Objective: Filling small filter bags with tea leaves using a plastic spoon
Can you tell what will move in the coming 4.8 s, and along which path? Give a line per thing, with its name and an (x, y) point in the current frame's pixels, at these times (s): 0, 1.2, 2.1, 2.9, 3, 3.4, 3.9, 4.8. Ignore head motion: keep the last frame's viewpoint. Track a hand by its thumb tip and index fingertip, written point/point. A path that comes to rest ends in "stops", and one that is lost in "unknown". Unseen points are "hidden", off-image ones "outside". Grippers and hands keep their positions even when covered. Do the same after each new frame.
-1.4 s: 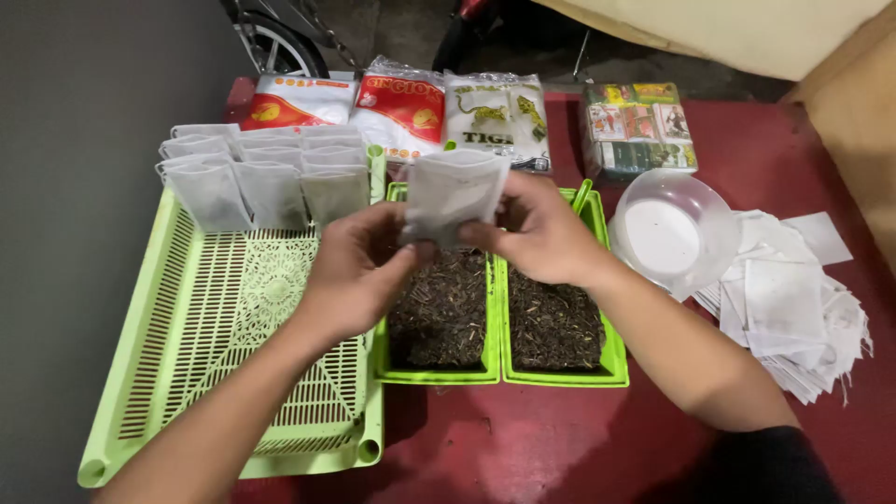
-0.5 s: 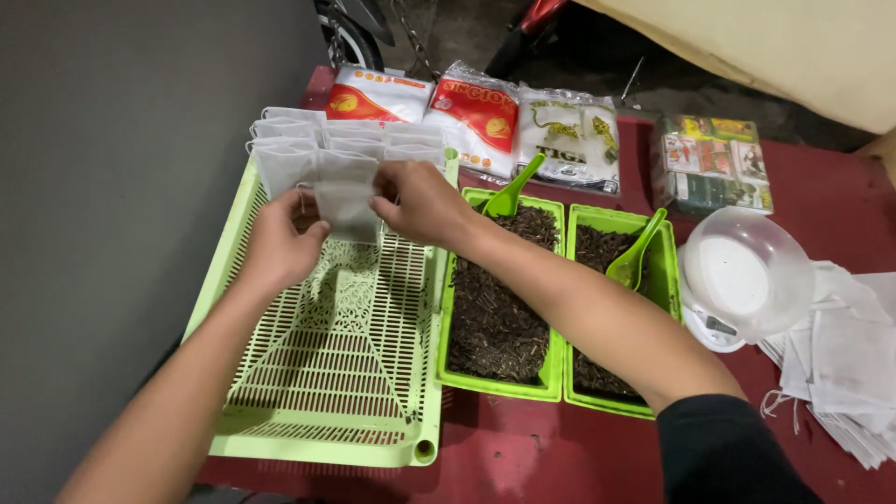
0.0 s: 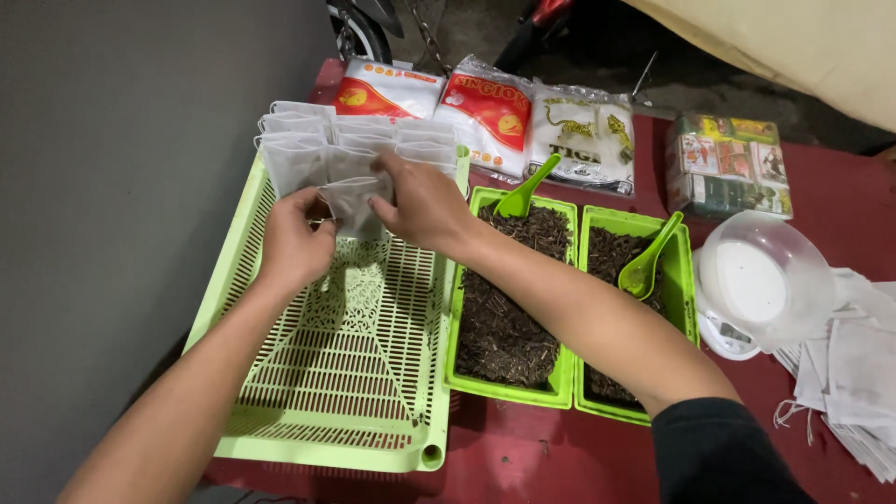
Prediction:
filled white filter bag: (354, 207) (351, 200) (351, 193) stops
left hand: (333, 218)/(342, 203) (335, 220)/(333, 199) (370, 238)/(343, 218) (365, 247)/(335, 207) (378, 249)/(339, 207) (372, 239)/(338, 202) (366, 240)/(334, 204) (377, 251)/(361, 237)
right hand: (372, 204)/(372, 173) (371, 194)/(369, 183) (359, 194)/(369, 196) (366, 197)/(374, 169) (364, 202)/(374, 173) (367, 200)/(371, 175) (371, 199)/(373, 173) (380, 183)/(383, 178)

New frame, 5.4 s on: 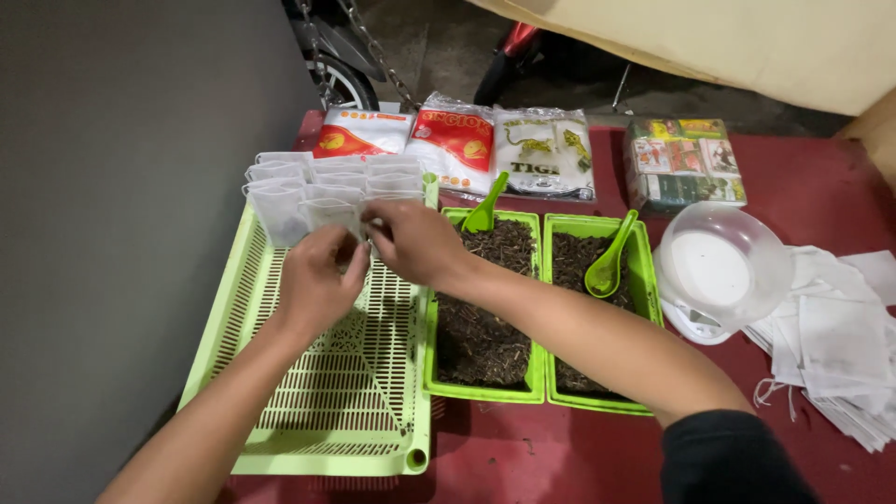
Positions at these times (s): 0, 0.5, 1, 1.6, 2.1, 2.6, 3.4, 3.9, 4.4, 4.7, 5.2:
white drawstring filter bag: hidden (872, 345) (872, 345) (872, 345) (859, 357) (877, 348) (621, 286) (587, 268) (592, 284) (595, 285) (597, 290)
left hand: (365, 248)/(351, 260) (547, 289)/(554, 286) (709, 302)/(711, 291) (844, 336)/(861, 322) (820, 356)/(830, 335) (827, 351)/(867, 310) (588, 278)/(585, 296) (562, 268)/(570, 270) (568, 274)/(575, 280) (580, 280)/(581, 278) (583, 285)/(583, 285)
right hand: (370, 232)/(361, 222) (567, 287)/(552, 273) (718, 292)/(719, 281) (863, 324)/(859, 318) (846, 385)/(844, 343) (889, 333)/(875, 338) (627, 266)/(632, 221) (596, 273)/(603, 246) (599, 274)/(604, 260) (601, 270)/(599, 262) (596, 278)/(596, 265)

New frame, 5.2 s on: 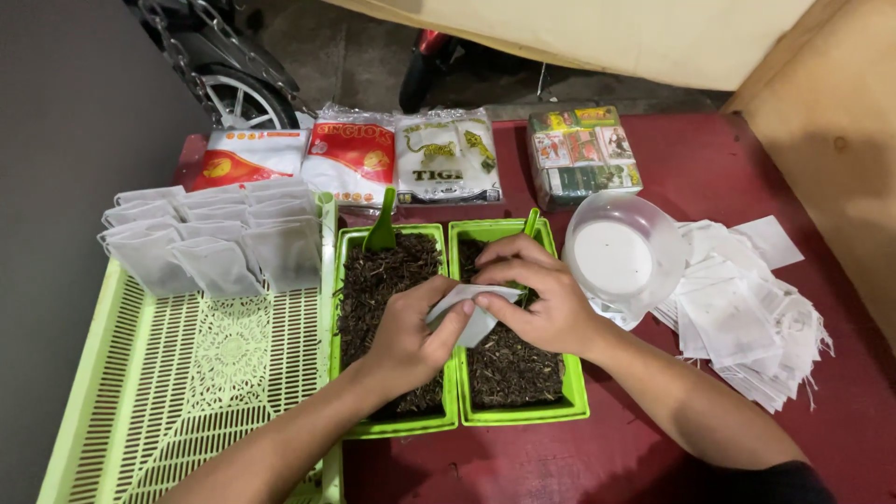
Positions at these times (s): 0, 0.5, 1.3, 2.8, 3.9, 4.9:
white drawstring filter bag: (472, 311) (464, 311) (470, 315) (458, 295) (459, 307) (449, 309)
left hand: (467, 303)/(471, 301) (464, 300)/(467, 309) (469, 309)/(460, 323) (468, 316)/(452, 260) (468, 322)/(466, 274) (471, 327)/(460, 280)
right hand: (476, 294)/(475, 281) (475, 299)/(477, 289) (481, 295)/(478, 292) (470, 330)/(452, 272) (473, 331)/(466, 305) (486, 346)/(445, 316)

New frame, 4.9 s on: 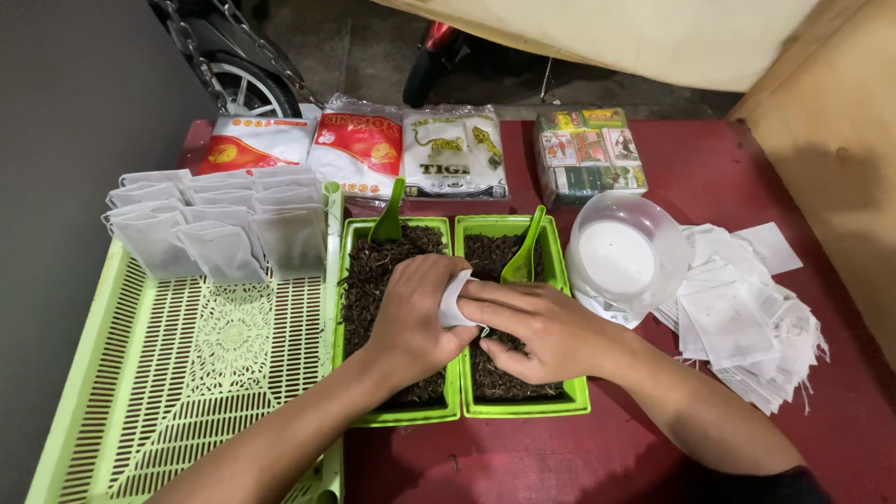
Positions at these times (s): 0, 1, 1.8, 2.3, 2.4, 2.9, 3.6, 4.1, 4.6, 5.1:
white drawstring filter bag: (456, 301) (459, 305) (453, 301) (437, 283) (438, 283) (445, 287) (445, 289) stops
green plastic spoon: (525, 252) (525, 252) (525, 252) (525, 263) (523, 261) (520, 264) (516, 257) (516, 232) (532, 240) (524, 247)
left hand: (477, 320)/(469, 273) (474, 324)/(474, 280) (469, 321)/(468, 276) (458, 295)/(447, 264) (457, 295)/(449, 267) (464, 301)/(455, 269) (462, 302)/(454, 272) (464, 310)/(461, 279) stops
right hand: (493, 339)/(453, 308) (495, 318)/(474, 320) (483, 323)/(461, 312) (523, 260)/(526, 254) (530, 258)/(530, 253) (521, 241)/(523, 239) (515, 258)/(518, 242) (512, 246)/(513, 242) (533, 254)/(533, 248) (530, 257)/(527, 255)

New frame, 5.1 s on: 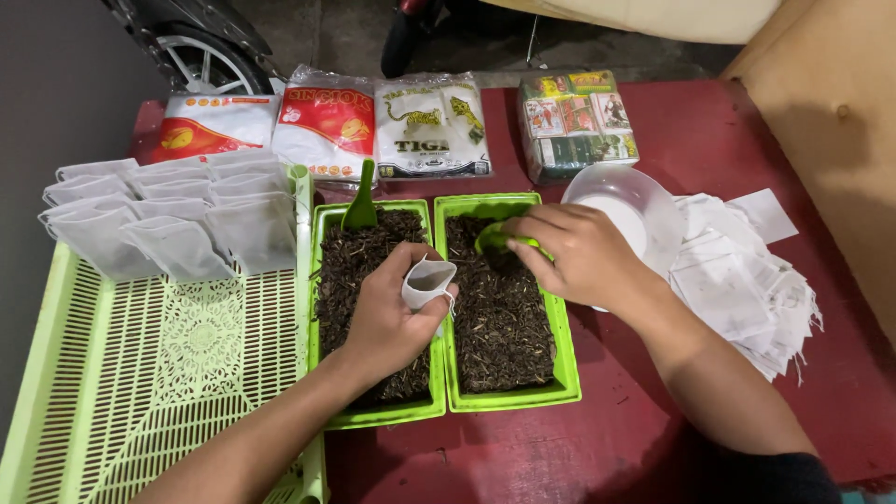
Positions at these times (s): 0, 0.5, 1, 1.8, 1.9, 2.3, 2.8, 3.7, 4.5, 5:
green plastic spoon: (504, 238) (501, 251) (505, 239) (499, 227) (502, 234) (504, 243) (497, 247) (513, 233) (522, 220) (523, 219)
left hand: (448, 297)/(444, 268) (446, 295)/(442, 264) (451, 301)/(442, 265) (453, 299)/(441, 276) (452, 299)/(442, 277) (452, 299)/(442, 276) (451, 307)/(442, 274) (436, 313)/(441, 274) (435, 306)/(432, 268) (434, 304)/(433, 267)
right hand: (516, 242)/(513, 240) (504, 240)/(504, 235) (510, 229)/(506, 217) (509, 224)/(504, 220) (508, 233)/(508, 221) (504, 234)/(504, 227) (494, 238)/(492, 249) (526, 203)/(525, 222) (538, 184)/(532, 198) (538, 181)/(531, 196)

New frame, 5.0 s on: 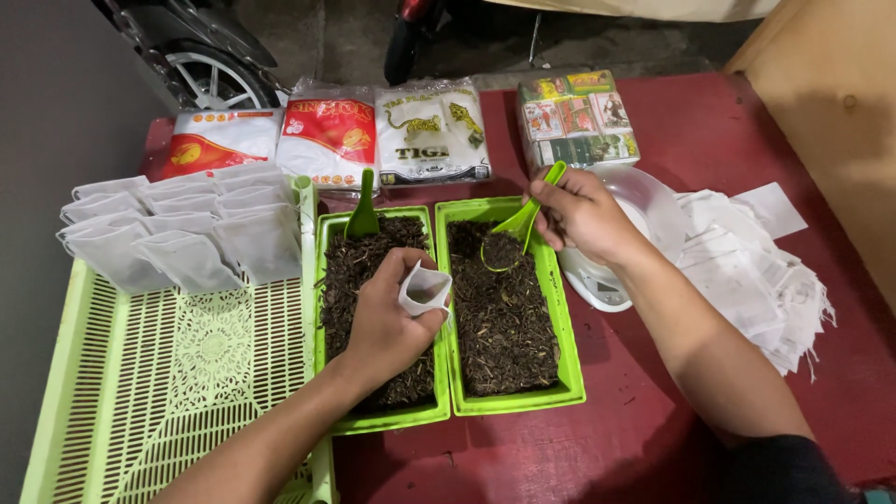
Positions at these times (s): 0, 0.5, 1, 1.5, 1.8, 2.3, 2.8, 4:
green plastic spoon: (521, 221) (522, 219) (521, 212) (499, 223) (483, 234) (480, 245) (478, 243) (455, 241)
left hand: (436, 307)/(433, 271) (447, 308)/(433, 271) (459, 295)/(438, 260) (466, 309)/(444, 265) (461, 305)/(440, 266) (462, 301)/(435, 263) (465, 298)/(439, 264) (452, 280)/(422, 246)
right hand: (535, 183)/(529, 198) (539, 181)/(535, 194) (535, 160)/(532, 177) (517, 181)/(510, 199) (505, 197)/(497, 220) (501, 210)/(495, 233) (498, 209)/(491, 233) (472, 213)/(467, 229)

